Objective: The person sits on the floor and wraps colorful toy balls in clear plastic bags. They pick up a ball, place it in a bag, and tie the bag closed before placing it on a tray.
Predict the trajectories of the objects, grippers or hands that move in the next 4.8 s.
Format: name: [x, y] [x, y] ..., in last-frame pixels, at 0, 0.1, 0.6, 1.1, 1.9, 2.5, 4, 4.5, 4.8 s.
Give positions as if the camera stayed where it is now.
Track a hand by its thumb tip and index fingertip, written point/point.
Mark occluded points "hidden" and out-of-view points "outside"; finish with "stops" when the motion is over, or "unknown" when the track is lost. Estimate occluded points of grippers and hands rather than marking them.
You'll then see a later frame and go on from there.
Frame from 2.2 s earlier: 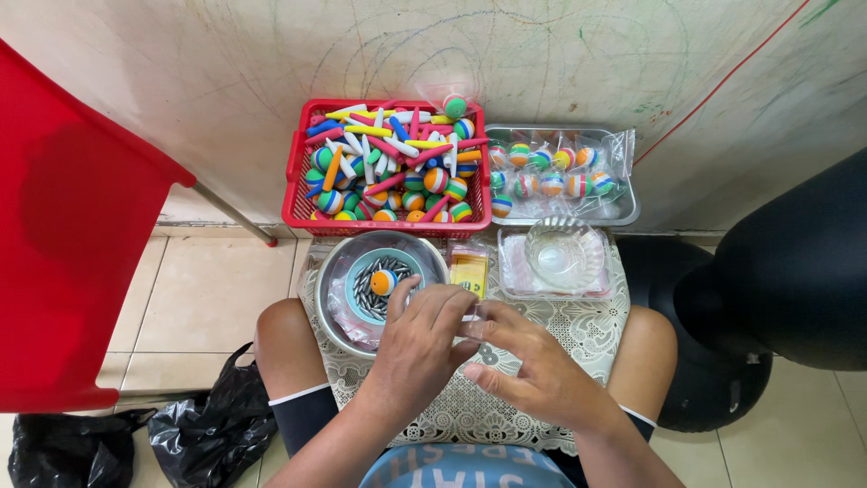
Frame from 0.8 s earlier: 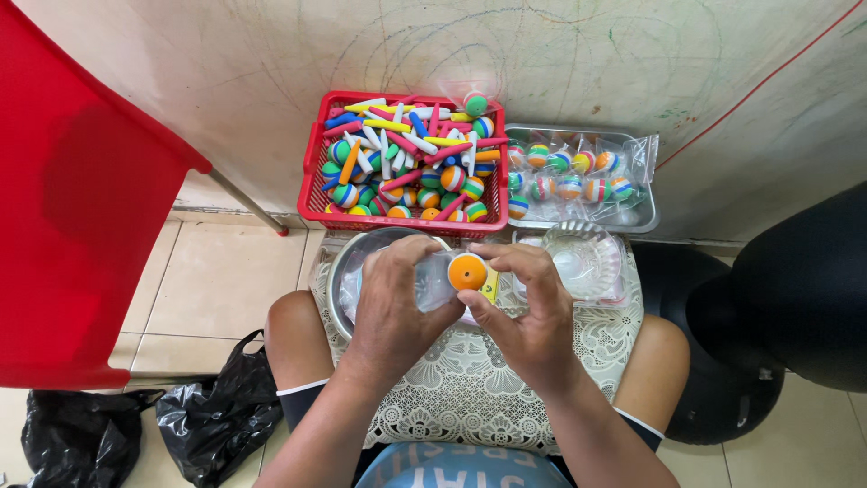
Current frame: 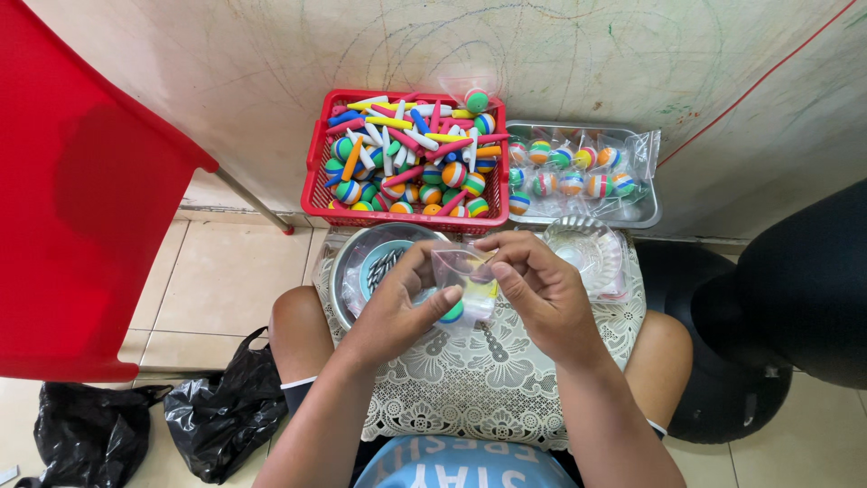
orange and green striped ball: [451, 309] [457, 308] [465, 300] [469, 304] [464, 287] [467, 300] hidden [444, 312] [430, 299]
small clear plastic bag: [461, 281] [464, 282] [478, 276] [479, 282] [490, 281] [484, 297] [480, 321] [477, 312] [472, 303]
left hand: [466, 292]/[461, 246] [476, 288]/[475, 271] [475, 306]/[464, 269] [467, 295]/[455, 292] [505, 277]/[500, 269] [498, 289]/[495, 287] [493, 306]/[489, 307] [482, 295]/[474, 298] [464, 282]/[457, 285]
right hand: [494, 261]/[484, 271] [498, 261]/[488, 268] [509, 266]/[509, 270] [505, 271]/[500, 276] [510, 282]/[519, 258] [501, 292]/[496, 289] [493, 314]/[487, 313] [492, 320]/[488, 318] [491, 321]/[487, 320]

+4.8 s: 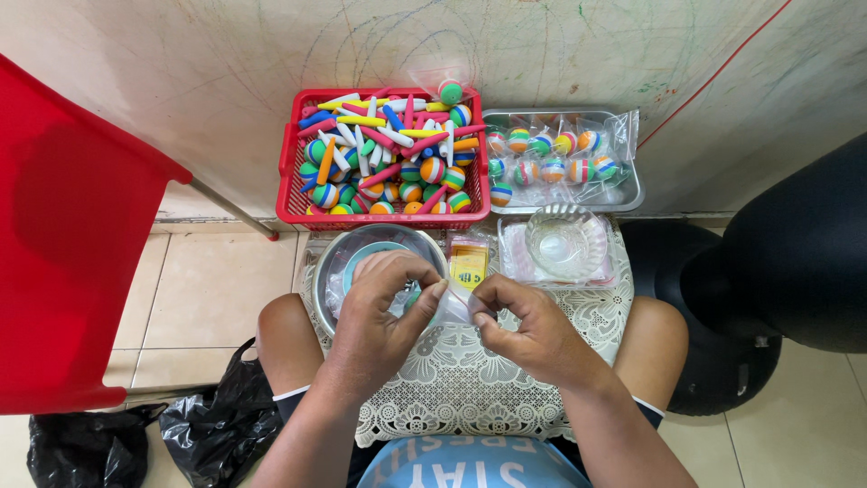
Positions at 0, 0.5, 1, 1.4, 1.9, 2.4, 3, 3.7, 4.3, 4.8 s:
orange and green striped ball: [412, 302] [471, 250] [519, 206] [552, 177] [520, 198] stops
small clear plastic bag: [454, 305] [452, 303] [504, 325] [552, 171] [533, 187] [532, 179] [520, 187] [531, 193] stops
left hand: [443, 284]/[436, 288] [432, 281]/[428, 282] [503, 323]/[498, 317] [426, 301]/[411, 271] [416, 306]/[405, 277] [411, 303]/[400, 270] [428, 319]/[420, 284] [423, 320]/[415, 288] [418, 319]/[411, 287] [415, 318]/[409, 284]
right hand: [476, 321]/[471, 319] [478, 324]/[474, 325] [467, 331]/[476, 341] [574, 176]/[570, 168] [540, 192]/[561, 187] [539, 179]/[542, 182] [521, 199]/[528, 193] [531, 152]/[533, 157] [489, 182]/[485, 137] [488, 187]/[484, 145]

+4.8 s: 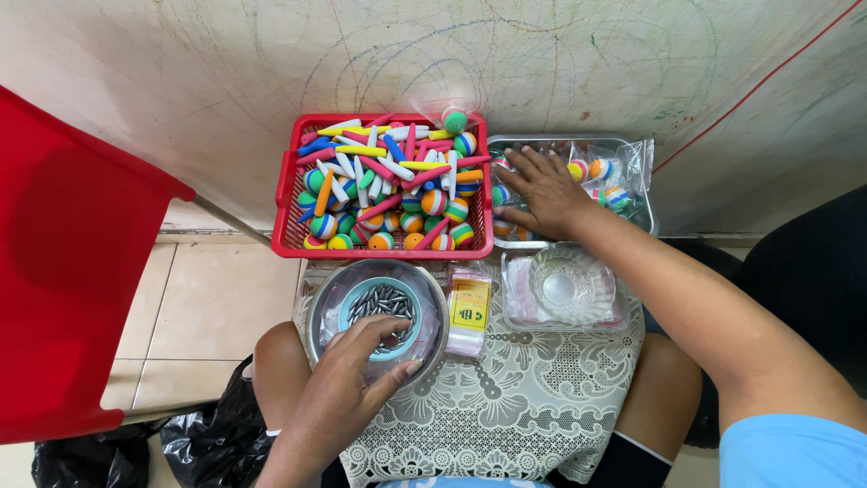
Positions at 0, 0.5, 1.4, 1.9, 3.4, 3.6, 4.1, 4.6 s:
ribbed glass dish: [572, 282] [572, 282] [572, 282] [572, 282] [572, 276] [570, 274] [635, 254] [645, 256]
left hand: [414, 364]/[410, 324] [359, 352]/[347, 322] [358, 355]/[350, 324] [359, 357]/[350, 326] [496, 319]/[496, 302] [508, 298]/[505, 278] [534, 288]/[515, 262] [548, 276]/[538, 270]
right hand: [496, 213]/[492, 167] [534, 168]/[544, 119] [416, 249]/[432, 246] [451, 236]/[434, 220] [607, 273]/[620, 276] [599, 279]/[601, 280] [674, 263]/[667, 262] [685, 267]/[679, 265]

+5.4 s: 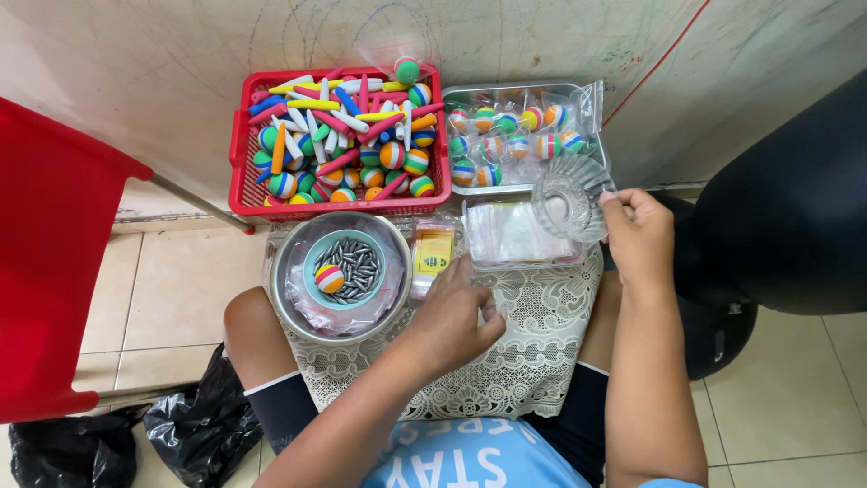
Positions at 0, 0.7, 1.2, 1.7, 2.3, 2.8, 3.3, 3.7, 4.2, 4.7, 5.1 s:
small clear plastic bag: [477, 278] [482, 262] [483, 267] [484, 295] [453, 286] [445, 283] [465, 315] [466, 299] [443, 303] [439, 309] [429, 317]
ribbed glass dish: [574, 199] [585, 197] [528, 222] stops
left hand: [496, 319]/[489, 324] [494, 287]/[483, 273] [496, 291]/[487, 278] [496, 307]/[489, 308] [420, 260]/[420, 262] [397, 265]/[396, 263] [489, 351]/[473, 263] [477, 318]/[460, 264] [460, 329]/[423, 247] [413, 294]/[405, 300] [407, 309]/[396, 314]
right hand: [608, 198]/[599, 201] [620, 197]/[612, 200] [562, 218]/[557, 223] [551, 217]/[553, 220] [487, 275]/[478, 269] [484, 274]/[480, 278] [471, 285]/[480, 324] [526, 314]/[503, 284] [484, 321]/[458, 317] [491, 316]/[463, 315] [476, 324]/[447, 322]

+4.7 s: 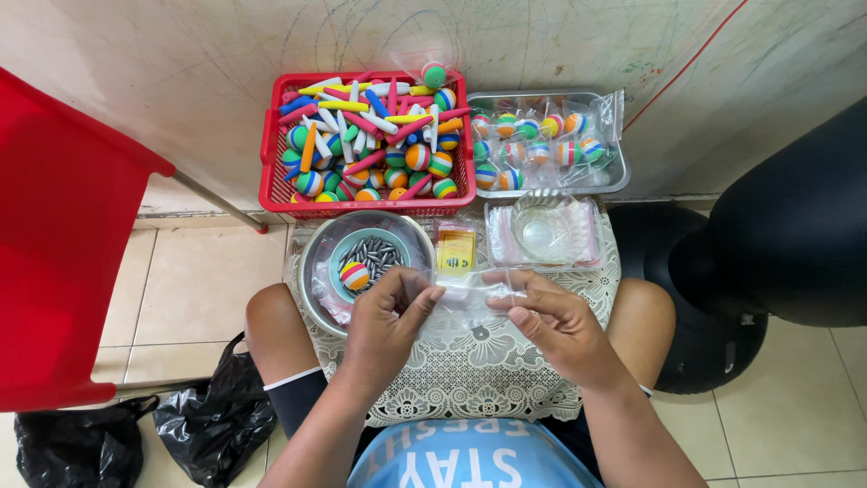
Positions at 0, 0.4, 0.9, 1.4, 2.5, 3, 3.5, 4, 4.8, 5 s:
yellow, pink and orange striped ball: [355, 275] [355, 275] [355, 275] [355, 275] [355, 275] [355, 275] [353, 276] [387, 260] [417, 294] [430, 295]
small clear plastic bag: [465, 304] [454, 312] [455, 301] [450, 317] [453, 323] [307, 290] [307, 287] [377, 271] [419, 272] [435, 269]
left hand: [438, 289]/[430, 295] [432, 304]/[420, 309] [449, 332]/[399, 271] [450, 317]/[453, 290] [466, 325]/[453, 304] [337, 293]/[301, 267] [343, 292]/[294, 260] [418, 276]/[379, 235] [438, 308]/[427, 260] [452, 312]/[445, 266]
right hand: [518, 311]/[490, 310] [502, 319]/[473, 316] [478, 341]/[458, 319] [447, 356]/[440, 338] [451, 366]/[436, 331] [436, 288]/[429, 259] [360, 288]/[352, 270] [391, 284]/[403, 257] [447, 268]/[439, 265] [460, 259]/[455, 263]

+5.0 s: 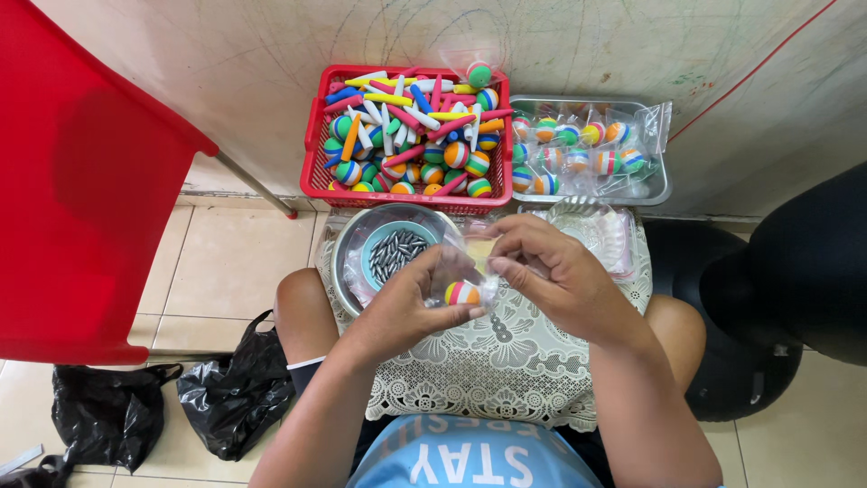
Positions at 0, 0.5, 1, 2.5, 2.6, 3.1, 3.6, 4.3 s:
yellow, pink and orange striped ball: [462, 294] [458, 285] [465, 288] [468, 291] [467, 290] [455, 299] [454, 308] [445, 303]
small clear plastic bag: [469, 268] [475, 261] [479, 263] [486, 265] [486, 269] [491, 299] [484, 306] [479, 301]
left hand: [482, 312]/[477, 267] [472, 298]/[467, 277] [456, 274]/[462, 267] [486, 256]/[484, 246] [477, 253]/[476, 247] [482, 291]/[479, 288] [481, 299]/[477, 298] [468, 293]/[468, 292]
right hand: [496, 261]/[490, 265] [504, 247]/[499, 260] [506, 252]/[501, 262] [495, 262]/[495, 252] [496, 266]/[493, 260] [480, 299]/[478, 294] [478, 306]/[479, 305] [492, 316]/[498, 323]

